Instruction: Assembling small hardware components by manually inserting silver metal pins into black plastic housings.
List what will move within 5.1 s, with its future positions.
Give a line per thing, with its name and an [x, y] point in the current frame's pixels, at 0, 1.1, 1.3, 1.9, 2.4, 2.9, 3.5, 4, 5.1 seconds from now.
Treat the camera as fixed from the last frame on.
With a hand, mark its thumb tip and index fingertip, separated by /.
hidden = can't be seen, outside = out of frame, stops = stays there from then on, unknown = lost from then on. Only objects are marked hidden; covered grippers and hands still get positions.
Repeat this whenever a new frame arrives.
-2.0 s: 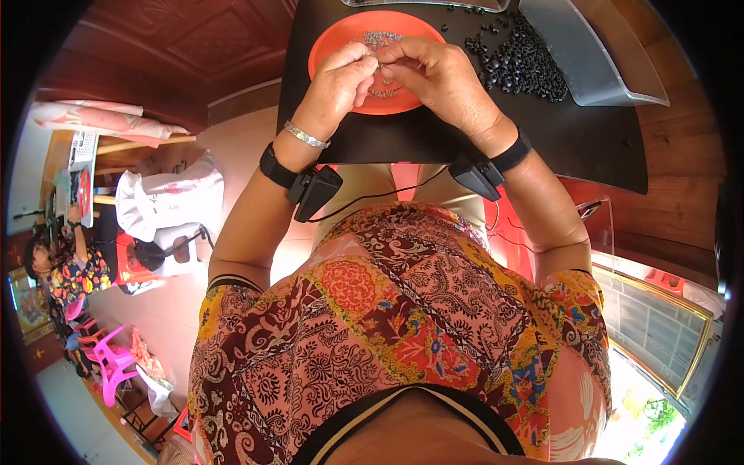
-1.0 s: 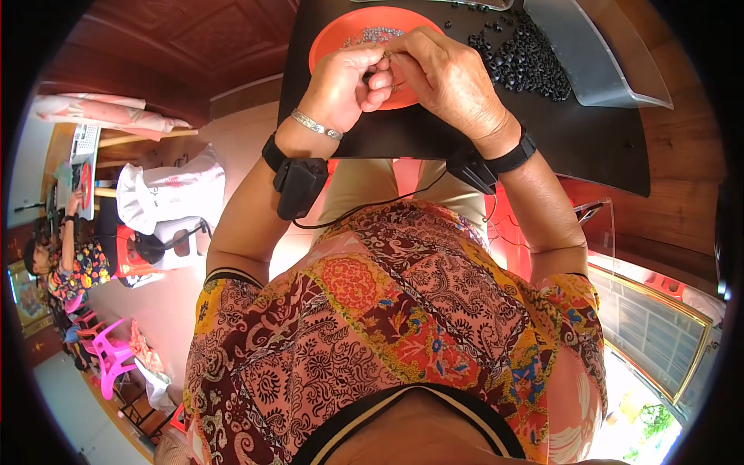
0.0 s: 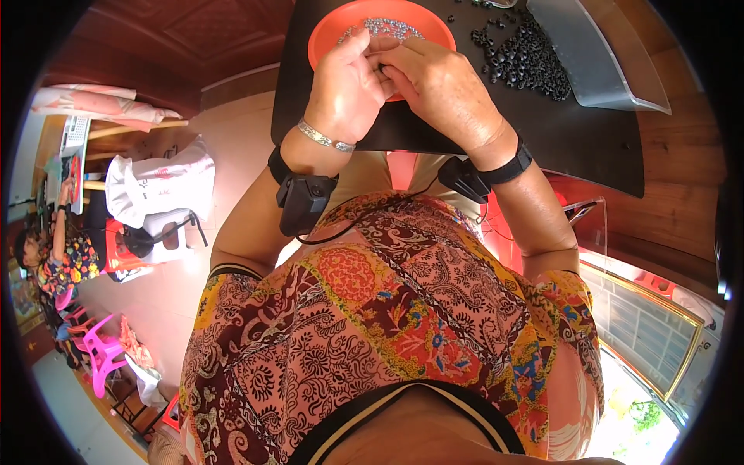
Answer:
black plastic housing: hidden [384, 62] [387, 60] [388, 58] [388, 75] [373, 81] [377, 103] [329, 76] outside
small black plastic cap: hidden hidden hidden hidden hidden [353, 66] [353, 66] hidden outside
left hand: [358, 31]/[392, 38] [366, 52]/[381, 53] [372, 53]/[385, 49] [370, 52]/[384, 50] [375, 72]/[390, 83] [354, 79]/[379, 88] [356, 100]/[383, 107] [312, 75]/[338, 82] outside
right hand: [398, 73]/[386, 57] [402, 66]/[396, 53] [401, 68]/[394, 53] [401, 68]/[393, 48] [402, 80]/[392, 62] [402, 78]/[390, 62] [393, 96]/[382, 87] [368, 63]/[372, 61] outside

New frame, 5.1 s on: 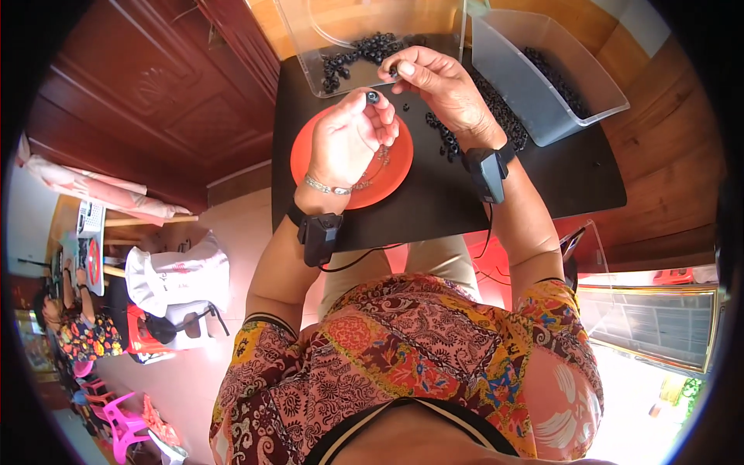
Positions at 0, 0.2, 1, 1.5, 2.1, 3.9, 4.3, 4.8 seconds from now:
black plastic housing: [372, 98] [372, 100] hidden hidden [372, 113] hidden hidden hidden
small black plastic cap: [394, 71] [387, 82] hidden hidden [374, 107] hidden hidden hidden
left hand: [354, 93]/[378, 104] [356, 97]/[379, 105] [361, 105]/[383, 110] [358, 109]/[380, 115] [357, 109]/[373, 109] [335, 101]/[351, 106] unknown
right hand: [403, 64]/[386, 69] [395, 73]/[382, 79] [378, 107]/[382, 100] [375, 114]/[377, 102] [379, 124]/[375, 101] [428, 91]/[423, 79] [456, 119]/[457, 110] [451, 126]/[450, 116]

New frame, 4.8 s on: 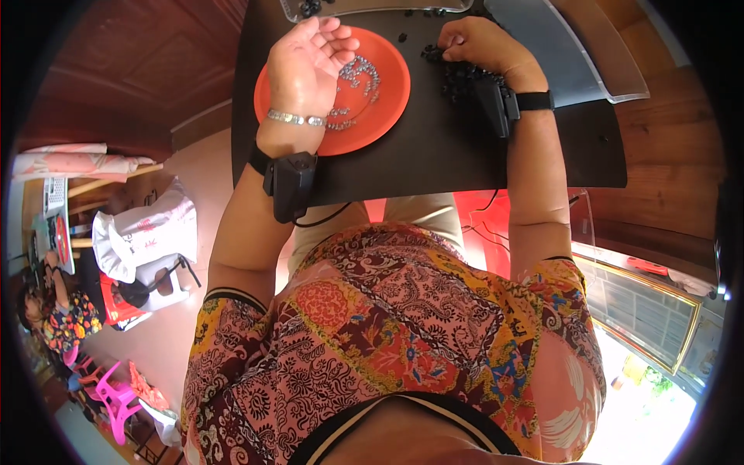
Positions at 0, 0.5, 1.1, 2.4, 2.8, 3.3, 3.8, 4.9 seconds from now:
orange plastic plate: [332, 91] [332, 91] [332, 91] [333, 96] [359, 74] [364, 61] stops
black plastic housing: hidden [442, 20] [370, 36] [283, 17] [303, 19] [307, 17] [314, 24] [339, 32]
left hand: [311, 18]/[333, 23] [325, 12]/[341, 21] [354, 30]/[373, 39] [270, 18]/[293, 18] [290, 20]/[311, 23] [292, 20]/[315, 24] [301, 24]/[322, 28] [323, 30]/[347, 38]
right hand: [448, 57]/[447, 46] [443, 34]/[440, 22] [378, 45]/[368, 22] [384, 55]/[384, 37] [406, 34]/[406, 20] [411, 19]/[408, 13] [453, 23]/[452, 17] [390, 52]/[388, 46]

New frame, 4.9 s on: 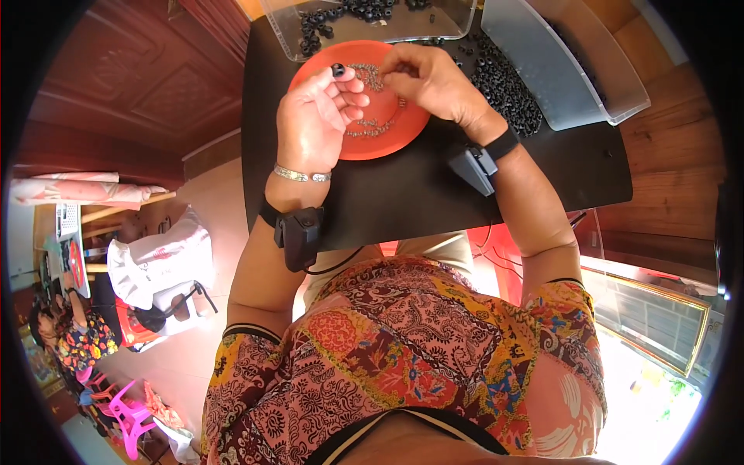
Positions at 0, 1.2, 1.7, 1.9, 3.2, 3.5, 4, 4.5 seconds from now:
black plastic housing: [338, 70] [367, 79] [357, 74] [355, 74] [373, 83] [369, 78] [367, 80] [367, 85]
small black plastic cap: hidden hidden hidden [443, 40] [376, 71] [371, 74] [371, 77] hidden
left hand: [323, 69]/[347, 75] [352, 78]/[373, 76] [340, 72]/[364, 78] [340, 70]/[362, 80] [357, 79]/[379, 88] [355, 80]/[374, 85] [351, 75]/[368, 74] [350, 81]/[371, 77]
right hand: [390, 85]/[387, 79] [372, 92]/[370, 69] [438, 33]/[438, 23] [452, 47]/[453, 42] [386, 73]/[376, 71] [379, 85]/[377, 66] [376, 92]/[377, 67] [375, 96]/[370, 72]

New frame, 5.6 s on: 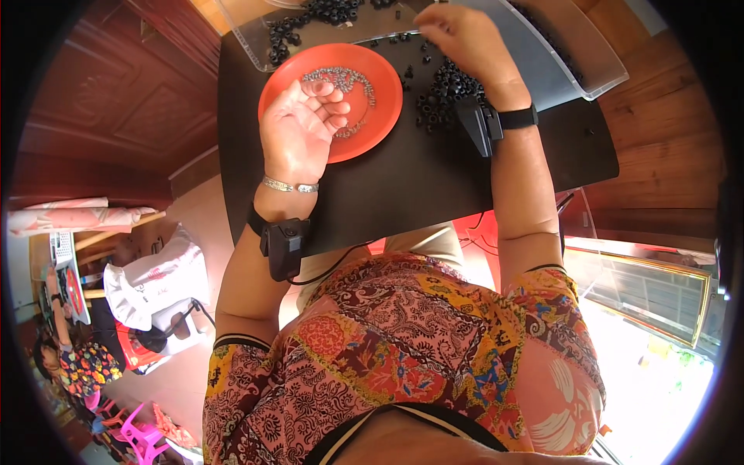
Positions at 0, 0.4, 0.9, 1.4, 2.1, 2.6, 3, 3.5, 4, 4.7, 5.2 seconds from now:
black plastic housing: hidden hidden hidden hidden hidden [389, 75] [345, 81] [341, 84] [296, 73] stops
left hand: [292, 82]/[322, 90] [282, 82]/[315, 88] [290, 83]/[310, 85] [370, 106]/[396, 134] [350, 88]/[372, 106] [340, 85]/[365, 102] [327, 81]/[352, 91] [330, 85]/[348, 87] [286, 74]/[308, 76] stops
right hand: [433, 21]/[433, 17] [386, 63]/[381, 53] [369, 87]/[370, 81] [436, 66]/[439, 60] [420, 99]/[418, 87] [399, 87]/[388, 77] [358, 86]/[341, 76] [351, 90]/[342, 74] [367, 81]/[358, 72] [357, 104]/[351, 100] [353, 101]/[344, 92]

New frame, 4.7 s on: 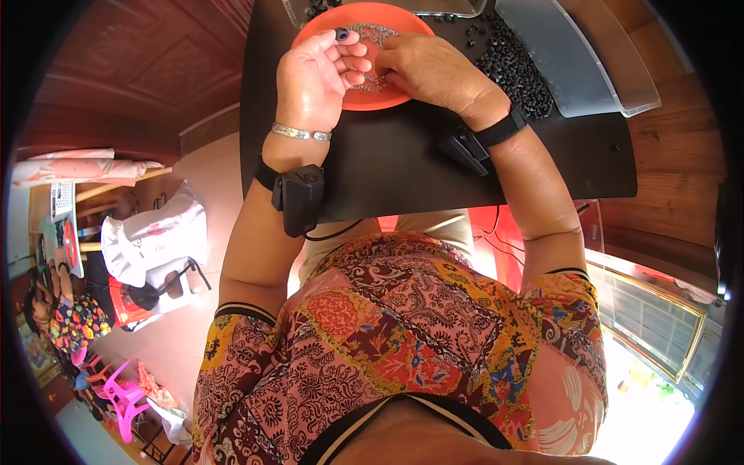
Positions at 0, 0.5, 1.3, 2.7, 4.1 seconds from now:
black plastic housing: [342, 34] [340, 35] [363, 42] [382, 54] [369, 42]
left hand: [326, 33]/[349, 39] [325, 33]/[350, 39] [348, 42]/[366, 47] [368, 48]/[385, 57] [351, 38]/[377, 46]
right hand: [394, 75]/[388, 70] [390, 71]/[382, 61] [390, 40]/[383, 36] [386, 40]/[378, 45] [451, 68]/[452, 60]

